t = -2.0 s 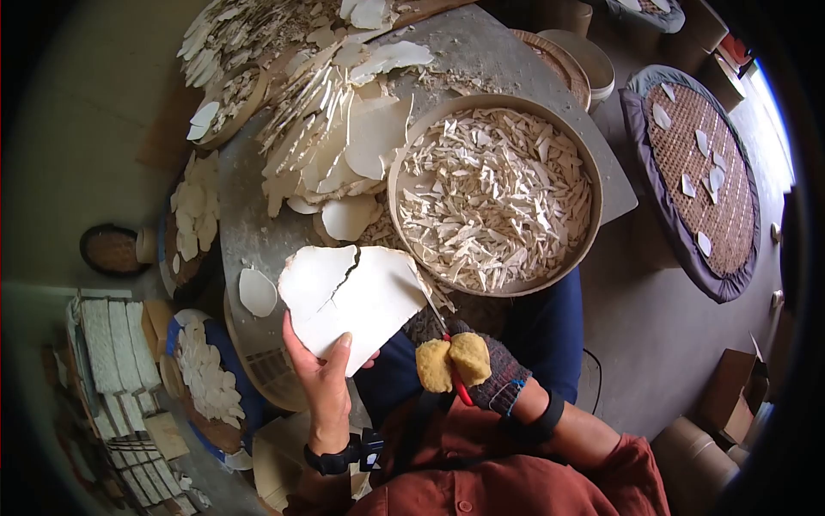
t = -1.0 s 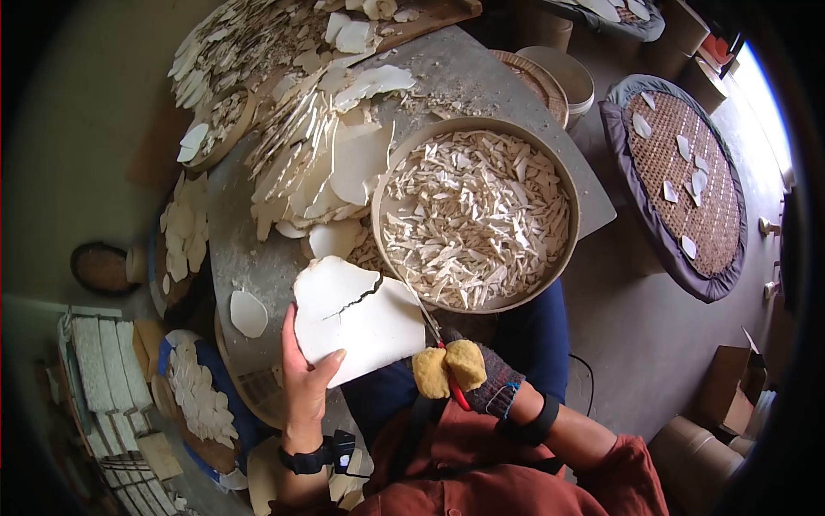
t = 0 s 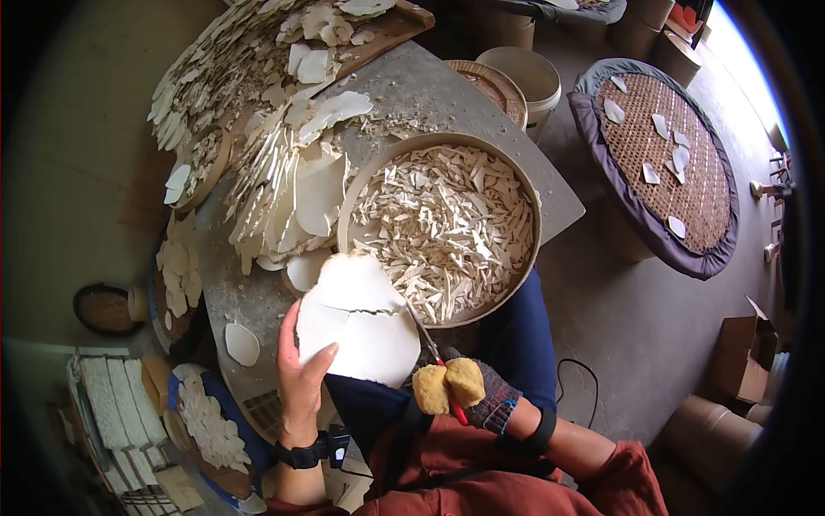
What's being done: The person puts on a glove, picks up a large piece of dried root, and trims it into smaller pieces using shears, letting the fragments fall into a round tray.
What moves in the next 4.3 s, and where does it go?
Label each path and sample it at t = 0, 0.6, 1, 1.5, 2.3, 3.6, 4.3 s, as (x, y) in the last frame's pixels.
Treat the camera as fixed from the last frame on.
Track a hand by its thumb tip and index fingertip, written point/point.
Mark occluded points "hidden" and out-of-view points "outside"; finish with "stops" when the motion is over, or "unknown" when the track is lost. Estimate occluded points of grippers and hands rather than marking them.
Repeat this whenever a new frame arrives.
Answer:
red shears with yellow padded handles: (441, 365) (440, 358) (436, 365) (434, 361) (421, 351) (412, 356) (383, 381)
large cracked white root slice: (357, 325) (368, 343) (362, 349) (361, 360) (333, 341) (285, 310) (285, 310)
small pointed white root piece: hidden hidden hidden hidden (373, 315) (363, 320) (329, 354)
left hand: (336, 348)/(306, 303) (345, 364)/(322, 312) (336, 366)/(317, 314) (327, 370)/(313, 316) (331, 377)/(297, 344) (301, 341)/(281, 319) (329, 369)/(306, 344)
right hand: (432, 395)/(427, 378) (432, 378)/(422, 374) (433, 380)/(422, 375) (438, 366)/(419, 366) (410, 383)/(398, 371) (419, 371)/(398, 362) (379, 416)/(365, 395)

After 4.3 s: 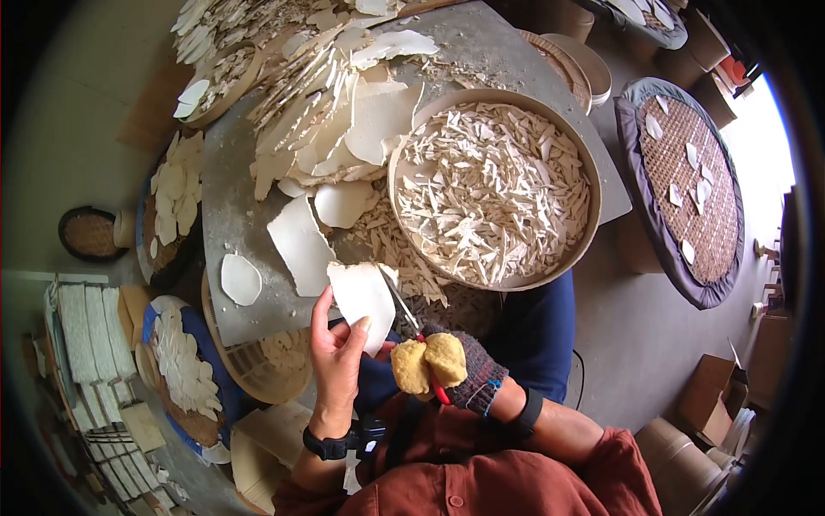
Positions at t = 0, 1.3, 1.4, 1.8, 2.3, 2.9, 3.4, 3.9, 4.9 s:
red shears with yellow padded handles: (421, 342) (427, 340) (428, 340) (439, 337) (474, 322) (480, 331) (481, 329) (501, 333) (424, 364)
small pointed white root piece: (363, 303) (371, 302) (371, 301) (383, 305) (410, 256) (440, 251) (440, 272) (453, 282) hidden
left hand: (364, 321)/(334, 288) (357, 316)/(355, 284) (361, 315)/(359, 283) (371, 316)/(372, 283) (402, 259)/(364, 228) (443, 259)/(419, 215) (441, 276)/(425, 233) (449, 291)/(436, 245) (301, 275)/(264, 261)
right hand: (413, 382)/(397, 356) (420, 370)/(409, 357) (420, 374)/(408, 360) (432, 371)/(419, 360) (462, 358)/(452, 341) (470, 369)/(466, 349) (468, 373)/(460, 343) (472, 340)/(473, 331) (429, 400)/(421, 371)

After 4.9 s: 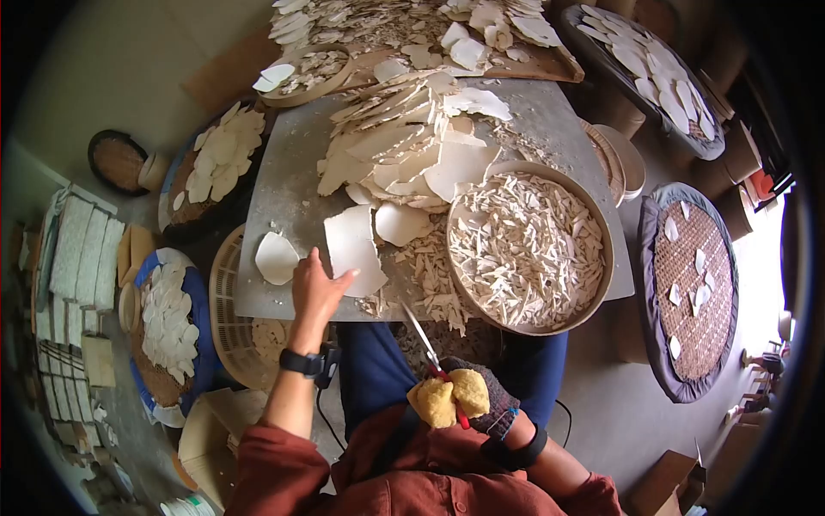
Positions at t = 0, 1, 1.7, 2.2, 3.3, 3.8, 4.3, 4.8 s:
red shears with yellow padded handles: (441, 375) (508, 352) (518, 351) (516, 372) (510, 373) (524, 353) (504, 359) (500, 359)
large cracked white root slice: (355, 250) (483, 260) (494, 274) (472, 274) (474, 283) (478, 316) (455, 294) (458, 297)
left hand: (346, 273)/(313, 249) (486, 283)/(465, 232) (497, 295)/(487, 253) (471, 262)/(475, 259) (477, 275)/(482, 276) (463, 339)/(458, 304) (433, 305)/(405, 263) (444, 304)/(424, 256)
right hand: (437, 408)/(436, 381) (492, 374)/(483, 358) (494, 383)/(495, 361) (522, 386)/(507, 372) (498, 410)/(490, 390) (529, 362)/(520, 351) (484, 385)/(481, 364) (475, 395)/(477, 371)

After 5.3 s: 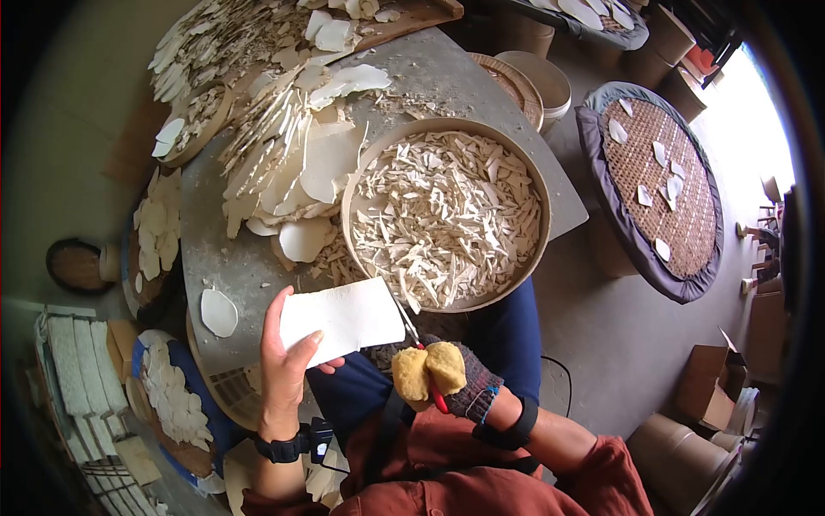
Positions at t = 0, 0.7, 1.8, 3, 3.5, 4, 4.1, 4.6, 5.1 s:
red shears with yellow padded handles: (420, 348) (408, 352) (397, 431) (437, 363) (427, 346) (433, 351) (435, 350) (439, 343) (443, 337)
large cracked white root slice: (343, 321) (324, 332) hidden hidden hidden hidden hidden hidden hidden
notched white root slice: (331, 163) (331, 163) (331, 163) (273, 251) (368, 323) (373, 299) (378, 304) (390, 306) (394, 310)
left hand: (317, 334)/(293, 292) (304, 319)/(282, 285) (390, 296)/(408, 289) (249, 282)/(254, 279) (354, 320)/(336, 293) (370, 299)/(345, 264) (372, 300)/(347, 264) (385, 305)/(368, 266) (386, 325)/(366, 264)
right hand: (414, 376)/(404, 363) (404, 379)/(391, 375) (407, 454)/(393, 425) (426, 391)/(424, 374) (413, 370)/(403, 354) (423, 387)/(413, 370) (423, 385)/(413, 369) (427, 378)/(416, 362) (428, 363)/(417, 346)

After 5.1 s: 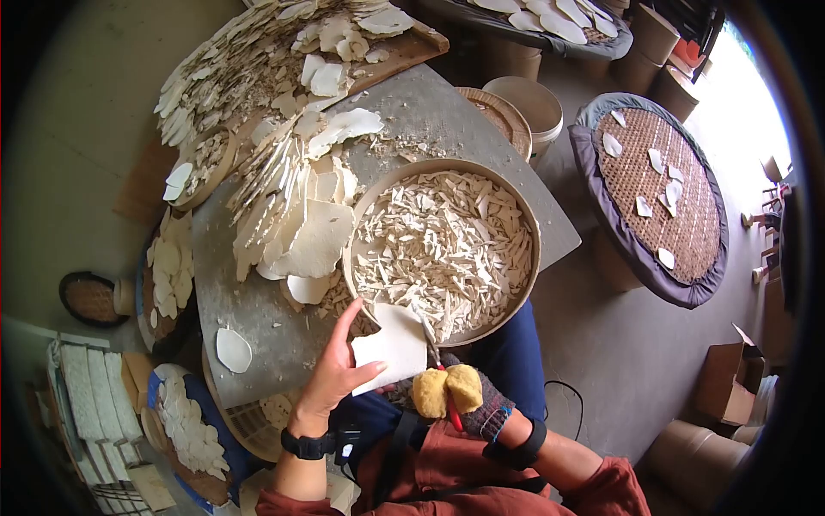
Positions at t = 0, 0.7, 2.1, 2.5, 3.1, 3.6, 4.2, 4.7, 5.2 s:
red shears with yellow padded handles: (441, 369) (427, 373) (451, 390) (441, 381) (432, 390) (448, 373) (432, 374) (432, 372) (436, 366)
notched white root slice: (391, 347) (360, 337) (366, 320) (354, 330) (358, 327) (369, 325) (372, 339) (378, 347) (372, 370)
left hand: (383, 362)/(364, 307) (375, 347)/(378, 334) (365, 330)/(362, 289) (356, 334)/(354, 330) (370, 335)/(365, 326) (359, 336)/(345, 308) (371, 349)/(360, 314) (378, 355)/(370, 321) (377, 369)/(374, 331)
right hand: (428, 394)/(417, 378) (417, 409)/(412, 387) (454, 422)/(447, 404) (457, 399)/(437, 390) (446, 409)/(424, 398) (441, 397)/(428, 388) (423, 400)/(412, 383) (420, 409)/(411, 390) (424, 405)/(413, 384)

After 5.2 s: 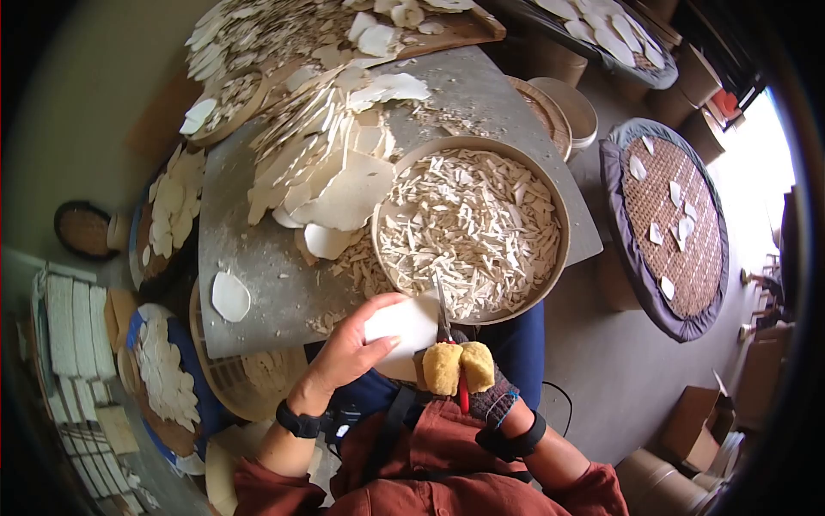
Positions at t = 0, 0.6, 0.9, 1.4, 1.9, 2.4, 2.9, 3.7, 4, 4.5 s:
red shears with yellow padded handles: (452, 343) (443, 349) (396, 378) (414, 366) (437, 367) (433, 371) (422, 384) (445, 369) (455, 360) (464, 346)
notched white root slice: (404, 335) (350, 308) (318, 352) hidden hidden hidden hidden hidden hidden hidden
broad root slice with dark blemish: hidden hidden hidden hidden hidden (290, 253) (298, 259) (328, 302) (353, 295) (400, 308)
left hand: (398, 337)/(400, 295) (334, 302)/(321, 277) (291, 343)/(287, 314) (224, 300)/(229, 289) (266, 174)/(287, 180) (287, 300)/(295, 308) (289, 263)/(254, 239) (281, 326)/(277, 307) (320, 314)/(290, 272) (367, 326)/(339, 284)
right hand: (433, 382)/(425, 358) (453, 358)/(435, 372) (419, 391)/(398, 388) (408, 395)/(400, 377) (433, 394)/(426, 379) (425, 398)/(420, 383) (415, 416)/(415, 394) (433, 409)/(431, 376) (444, 390)/(434, 372) (472, 344)/(460, 345)

